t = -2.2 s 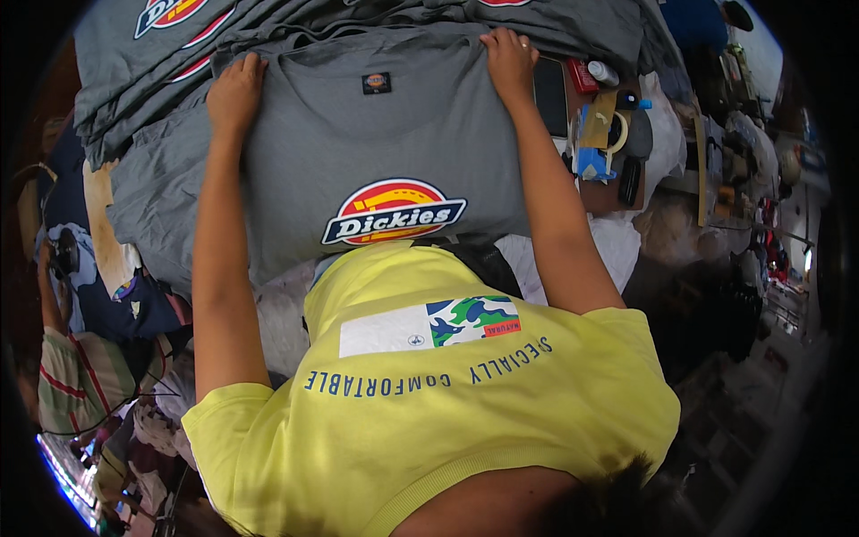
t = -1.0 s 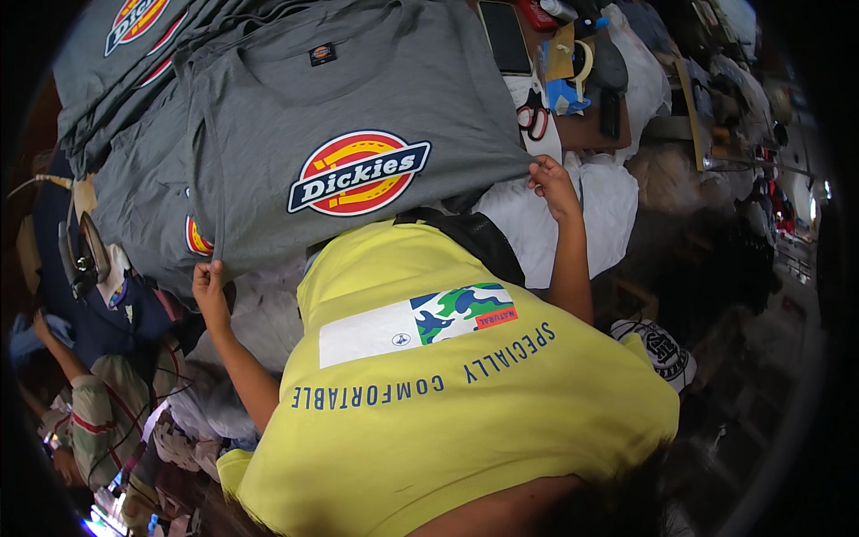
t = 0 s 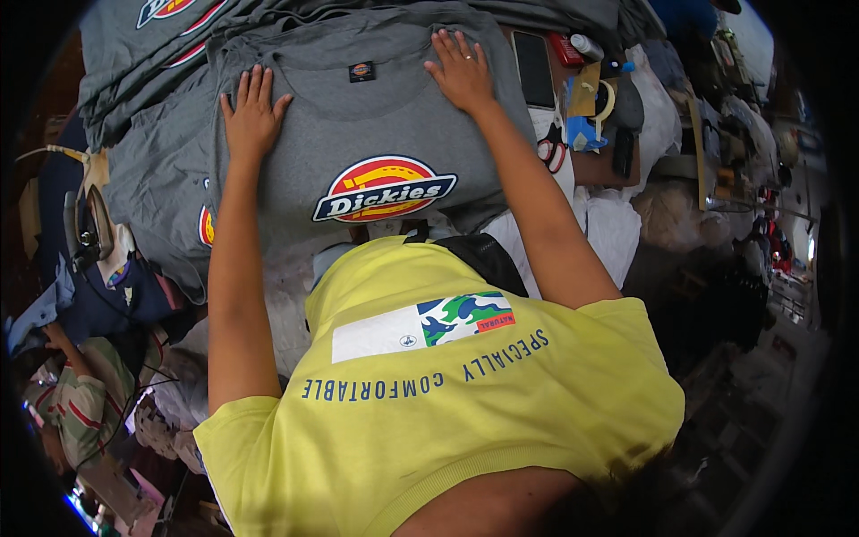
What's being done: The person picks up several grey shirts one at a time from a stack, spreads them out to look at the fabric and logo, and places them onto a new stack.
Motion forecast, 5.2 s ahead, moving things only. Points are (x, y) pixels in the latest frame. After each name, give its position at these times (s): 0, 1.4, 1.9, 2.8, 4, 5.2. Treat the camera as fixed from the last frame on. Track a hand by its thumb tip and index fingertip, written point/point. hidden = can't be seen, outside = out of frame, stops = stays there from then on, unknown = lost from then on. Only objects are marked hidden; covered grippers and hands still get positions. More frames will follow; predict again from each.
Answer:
left hand: (286, 96)/(268, 68) (263, 55)/(250, 57) (260, 52)/(250, 50) (258, 82)/(241, 59) (240, 263)/(240, 272) unknown
right hand: (428, 67)/(436, 37) (450, 30)/(465, 30) (441, 21)/(464, 22) (454, 44)/(467, 16) (536, 207)/(537, 206) unknown

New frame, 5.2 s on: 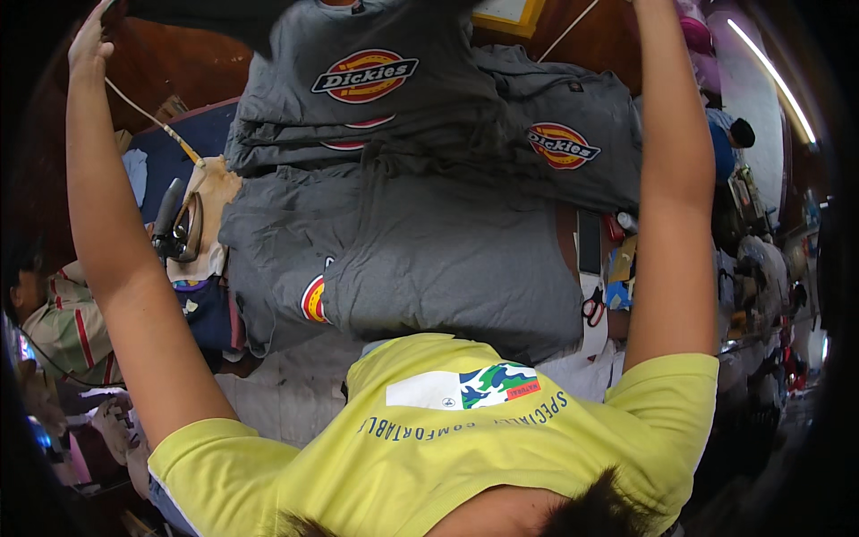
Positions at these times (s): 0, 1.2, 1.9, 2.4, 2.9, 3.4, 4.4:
grey sleeveless Dickies shirt: (221, 16) (361, 74) stops
grey sleeveless Dickies shirt: (450, 255) (450, 255) (443, 258) (442, 263) (443, 264) (445, 269) (484, 356)
right hand: outside (576, 242)/(593, 234) (559, 299)/(567, 288) (559, 303)/(568, 292) (556, 305)/(564, 300) (574, 309)/(575, 309) (666, 312)/(673, 298)

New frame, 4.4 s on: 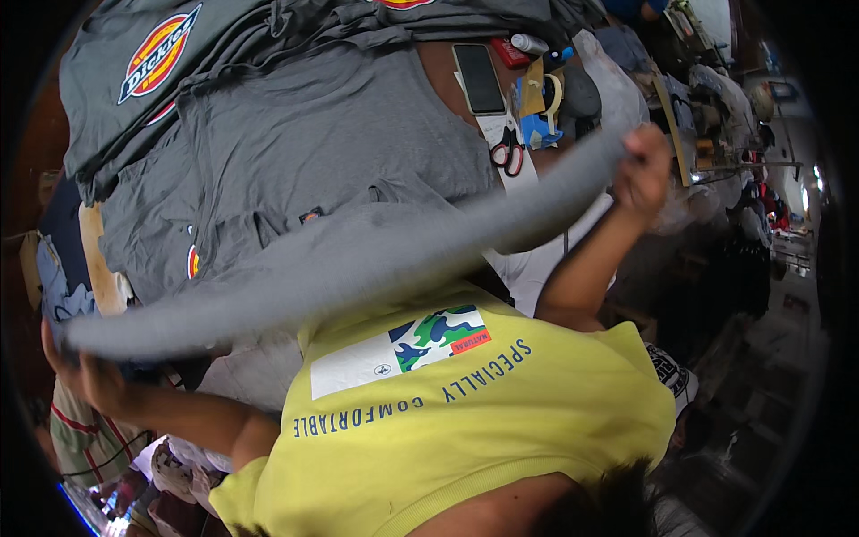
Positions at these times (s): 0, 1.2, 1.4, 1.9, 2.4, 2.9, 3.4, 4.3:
grey sleeveless Dickies shirt: (369, 262) (304, 151) (303, 147) (315, 149) (311, 131) (300, 128) (303, 131) (311, 125)
left hand: (77, 334)/(55, 308) (185, 287)/(189, 287) (183, 287)/(187, 285) (190, 286)/(192, 283) (157, 277)/(154, 251) (299, 176)/(293, 154) (321, 196)/(297, 168) (309, 152)/(301, 141)
right hand: (603, 154)/(611, 132) (493, 152)/(495, 145) (501, 149)/(502, 140) (501, 154)/(502, 147) (494, 128)/(493, 108) (371, 160)/(365, 138) (386, 175)/(379, 141) (382, 164)/(374, 137)

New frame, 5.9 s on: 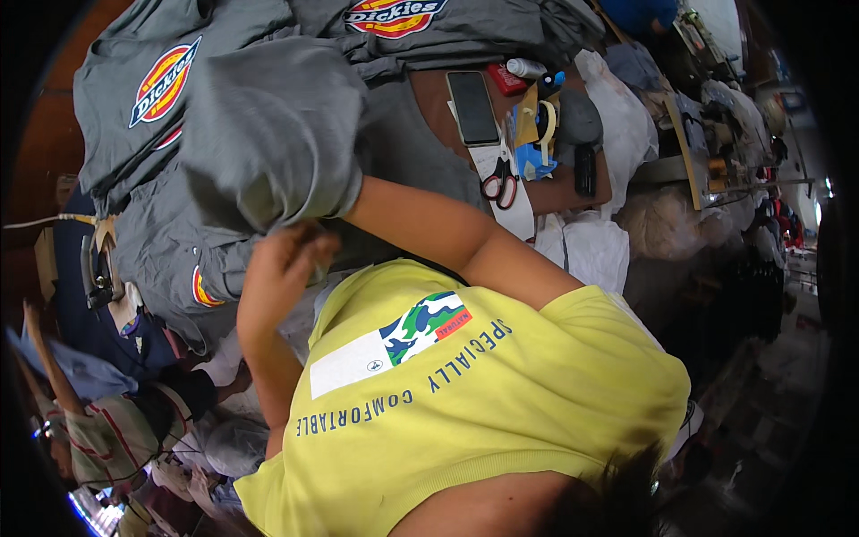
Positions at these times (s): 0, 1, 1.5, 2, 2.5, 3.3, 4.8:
grey sleeveless Dickies shirt: (272, 141) (297, 241) (395, 367) (341, 235) (324, 263) (281, 159) (293, 135)
left hand: (287, 257)/(295, 244) (309, 311)/(299, 283) (297, 344)/(294, 304) (285, 315)/(283, 280) (225, 361)/(207, 308) unknown
right hand: (284, 154)/(283, 141) (364, 223)/(353, 204) (384, 235)/(361, 222) (396, 233)/(372, 233) (440, 293)/(416, 270) outside (401, 202)/(414, 196)

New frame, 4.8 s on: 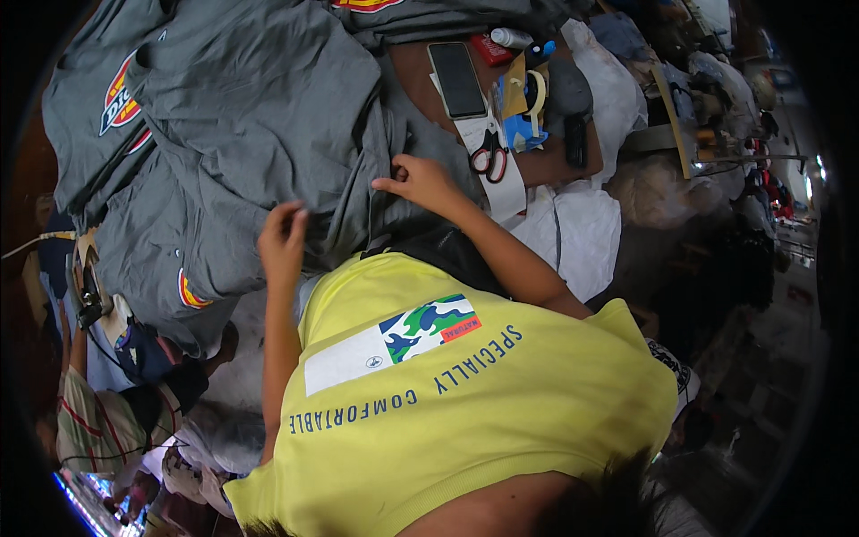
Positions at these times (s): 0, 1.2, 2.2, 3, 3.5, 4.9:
grey sleeveless Dickies shirt: (268, 121) (245, 102) (253, 102) (250, 126) (240, 124) (178, 176)
left hand: (299, 214)/(295, 206) (326, 170)/(310, 136) (277, 225)/(283, 192) (335, 264)/(320, 236) (286, 246)/(286, 223) unknown
right hand: (386, 181)/(400, 174) (337, 187)/(331, 161) (463, 130)/(480, 112) (458, 130)/(469, 109) (462, 120)/(475, 103) (463, 103)/(458, 87)

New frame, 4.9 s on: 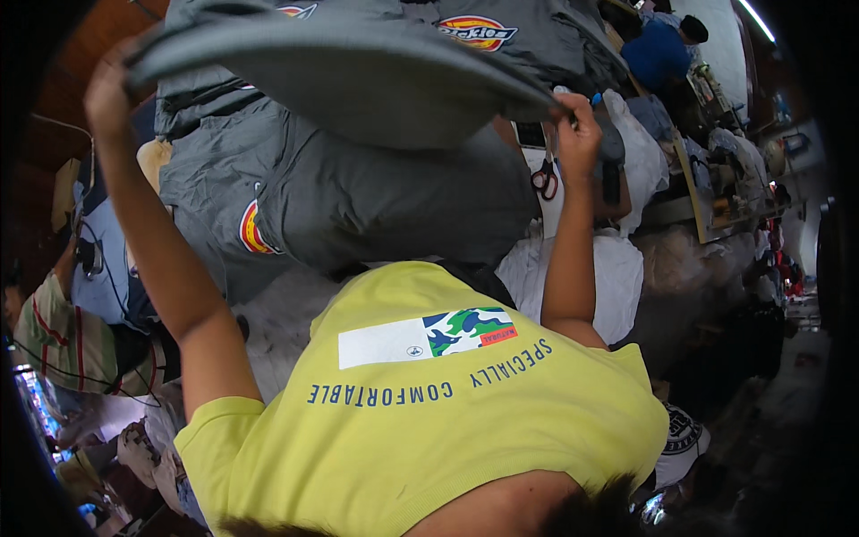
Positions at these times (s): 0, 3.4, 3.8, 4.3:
grey sleeveless Dickies shirt: (356, 74) (145, 72) (373, 158) (373, 170)
left hand: (119, 67)/(129, 51) (97, 135)/(98, 118) (242, 251)/(234, 234) (241, 242)/(247, 243)
right hand: (545, 109)/(543, 97) (661, 10)/outside (530, 200)/(529, 185) (538, 192)/(534, 193)

